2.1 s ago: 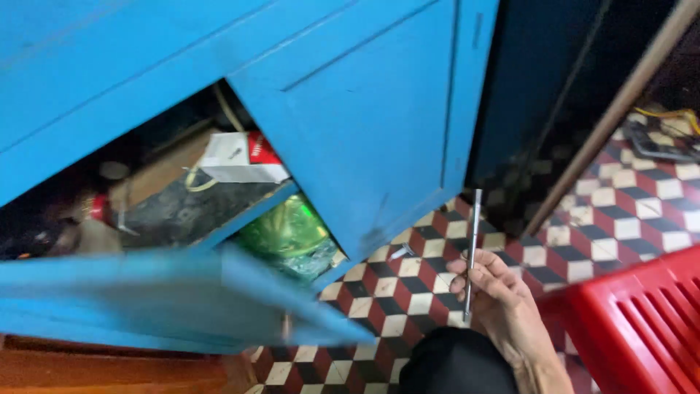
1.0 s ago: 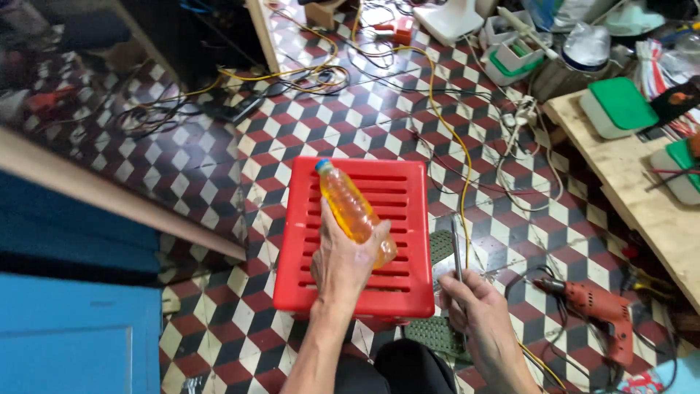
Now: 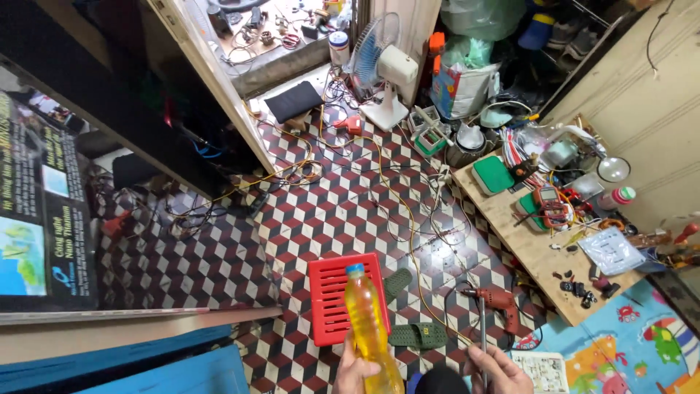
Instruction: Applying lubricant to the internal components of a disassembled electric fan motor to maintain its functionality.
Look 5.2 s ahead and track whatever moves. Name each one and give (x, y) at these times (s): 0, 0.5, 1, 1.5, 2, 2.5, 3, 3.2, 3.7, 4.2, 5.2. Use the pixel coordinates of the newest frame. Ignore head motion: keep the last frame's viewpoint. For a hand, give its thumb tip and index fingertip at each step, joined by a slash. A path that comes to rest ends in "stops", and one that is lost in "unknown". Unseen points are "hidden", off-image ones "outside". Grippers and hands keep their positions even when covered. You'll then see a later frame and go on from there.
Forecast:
plastic oil bottle with blue cap: (370, 328) (344, 243) (351, 155) (289, 116) (228, 69) (195, 44) outside outside outside (193, 19) (215, 73)
steel motor shaft: (482, 341) (468, 252) (462, 160) (386, 101) (312, 46) (278, 10) outside outside outside (248, 4) (261, 36)
left hand: (371, 368)/(367, 322) (365, 248)/(355, 238) (365, 150)/(359, 152) (301, 107)/(298, 117) (239, 65)/(236, 74) (208, 38)/(202, 48) outside outside outside (202, 21)/(193, 25) (223, 74)/(213, 74)
right hand: (477, 348)/(470, 348) (462, 250)/(456, 252) (456, 157)/(450, 161) (380, 100)/(375, 106) (310, 48)/(307, 53) (277, 12)/(274, 18) outside outside outside (245, 4)/(244, 8) (260, 37)/(260, 40)

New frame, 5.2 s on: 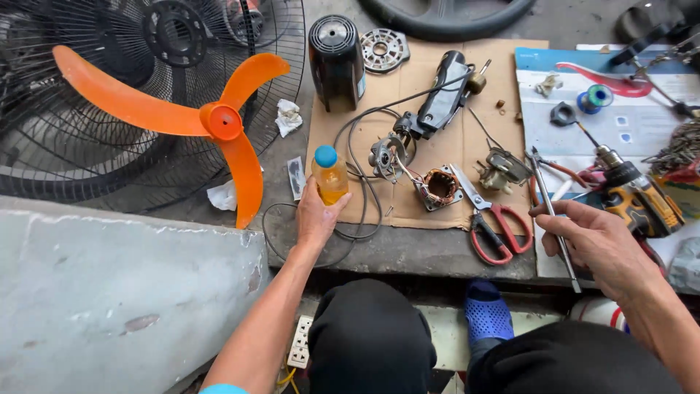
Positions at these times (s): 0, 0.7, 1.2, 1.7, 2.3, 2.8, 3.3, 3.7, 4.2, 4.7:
steel motor shaft: (553, 221) (523, 223) (531, 223) (492, 202) (486, 201) (483, 200) (482, 208) (482, 207) (477, 212) (463, 233)
left hand: (348, 197)/(323, 178) (322, 234)/(312, 207) (477, 244)/(478, 221) (494, 194)/(490, 185) (472, 181)/(480, 179) (508, 209)/(490, 174) (464, 190)/(459, 177) (454, 199)/(446, 176) (451, 209)/(446, 189) (436, 237)/(438, 236)
right hand: (547, 218)/(535, 219) (515, 245)/(512, 213) (535, 227)/(512, 217) (515, 222)/(504, 238) (508, 222)/(503, 250) (508, 229)/(491, 233) (518, 234)/(511, 219) (558, 225)/(539, 211) (547, 227)/(535, 214) (529, 235)/(514, 227)

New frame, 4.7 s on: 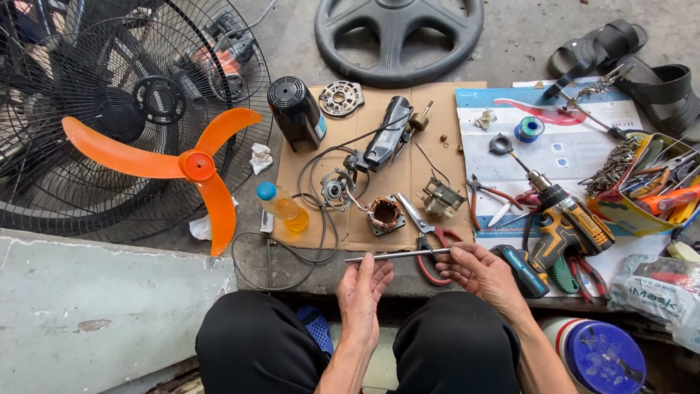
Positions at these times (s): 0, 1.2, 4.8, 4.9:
plastic oil bottle with blue cap: (283, 208) (283, 208) (290, 242) (319, 240)
steel motor shaft: (399, 254) (489, 173) (489, 161) (489, 161)
left hand: (368, 258)/(377, 258) (234, 241)/(252, 255) unknown
right hand: (459, 252)/(451, 246) (486, 176)/(486, 188) (239, 216)/(256, 213) (264, 191)/(275, 194)

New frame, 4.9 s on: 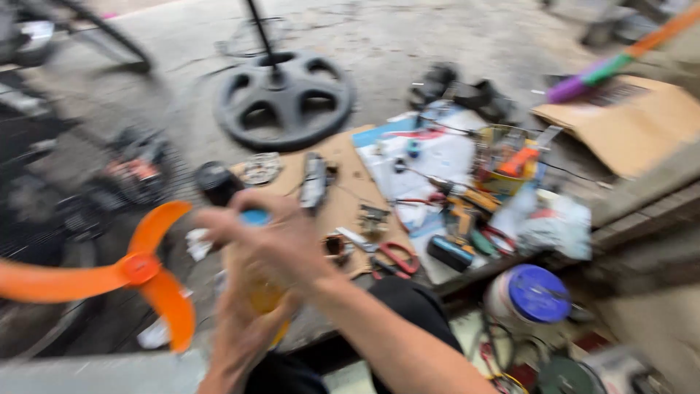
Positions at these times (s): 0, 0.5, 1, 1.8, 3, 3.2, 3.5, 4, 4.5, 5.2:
plastic oil bottle with blue cap: (264, 279) (283, 246) (280, 264) (310, 340) (310, 354) (315, 362) (342, 357) (345, 354) (353, 350) (356, 357)
red-handled pliers: (498, 241) (498, 241) (498, 241) (498, 241) (476, 229) (470, 235) (476, 221) (512, 237) (373, 306) (378, 302)
left hand: (294, 300)/(268, 265) (309, 267)/(273, 242) (303, 265)/(287, 242) (335, 334)/(313, 335) (337, 362)/(309, 359) (340, 365)/(314, 361) (358, 347)/(328, 346) (360, 352)/(335, 343) (369, 346)/(350, 348) (367, 337)/(356, 350)
right hand: (203, 228)/(212, 235) (315, 169)/(278, 189) (447, 212)/(426, 217) outside/(464, 388) (480, 236)/(486, 225) (474, 241)/(485, 236) (472, 223)/(491, 246) (509, 245)/(516, 262) (373, 314)/(374, 305) (379, 315)/(386, 317)

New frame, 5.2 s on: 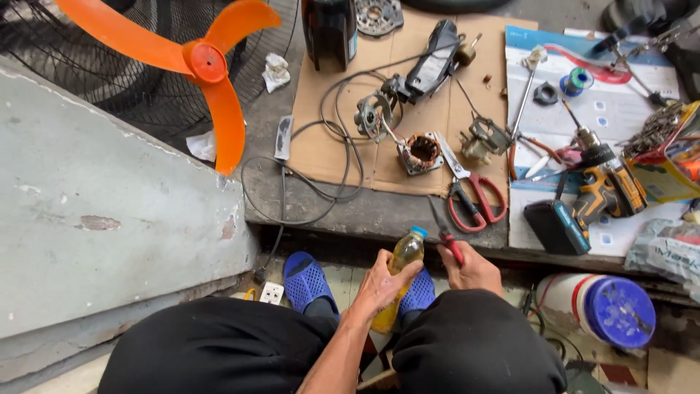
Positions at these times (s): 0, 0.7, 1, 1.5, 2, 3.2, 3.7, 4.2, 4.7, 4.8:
plastic oil bottle with blue cap: (399, 274) (393, 277) (394, 273) (397, 269) (396, 280) (401, 274) (406, 250) (427, 206) (418, 207) (414, 209)
red-handled pliers: (448, 239) (435, 251) (428, 251) (435, 255) (462, 243) (441, 252) (611, 240) (629, 230) stops
left hand: (423, 264)/(398, 266) (402, 256)/(394, 268) (415, 271)/(395, 259) (415, 274)/(393, 258) (410, 263)/(401, 271) (415, 266)/(404, 251) (435, 242)/(415, 227) (443, 227)/(449, 181) (441, 212)/(451, 191) (453, 215)/(453, 196)
right hand: (444, 251)/(446, 256) (434, 266)/(440, 263) (430, 265)/(436, 269) (434, 261)/(439, 262) (451, 254)/(447, 249) (440, 264)/(448, 262) (594, 245)/(584, 247) (505, 213)/(500, 178) (465, 237)/(475, 233) (463, 237)/(470, 234)

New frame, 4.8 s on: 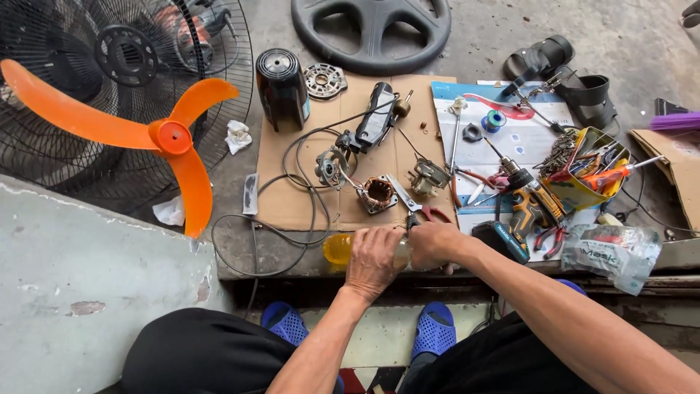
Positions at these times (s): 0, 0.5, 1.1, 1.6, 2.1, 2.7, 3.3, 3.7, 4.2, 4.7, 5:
plastic oil bottle with blue cap: (374, 250) (376, 249) (380, 247) (385, 250) (408, 277) (401, 288) (395, 293) (397, 277) (398, 264) (374, 285) (375, 283)
left hand: (408, 250)/(405, 234) (414, 247)/(412, 237) (420, 248)/(414, 232) (428, 247)/(420, 235) (430, 225)/(415, 208) (376, 219)/(382, 186) (373, 228)/(383, 192) (377, 229)/(392, 193) (383, 229)/(382, 180) (347, 221)/(351, 169) (351, 225)/(351, 170)
right hand: (420, 269)/(427, 265) (428, 245)/(435, 248) (429, 241)/(435, 237) (438, 236)/(443, 236) (419, 273)/(424, 235) (411, 313)/(373, 303) (393, 324)/(373, 308) (378, 317)/(384, 283) (384, 294)/(420, 256) (364, 322)/(357, 294) (362, 323)/(362, 282)

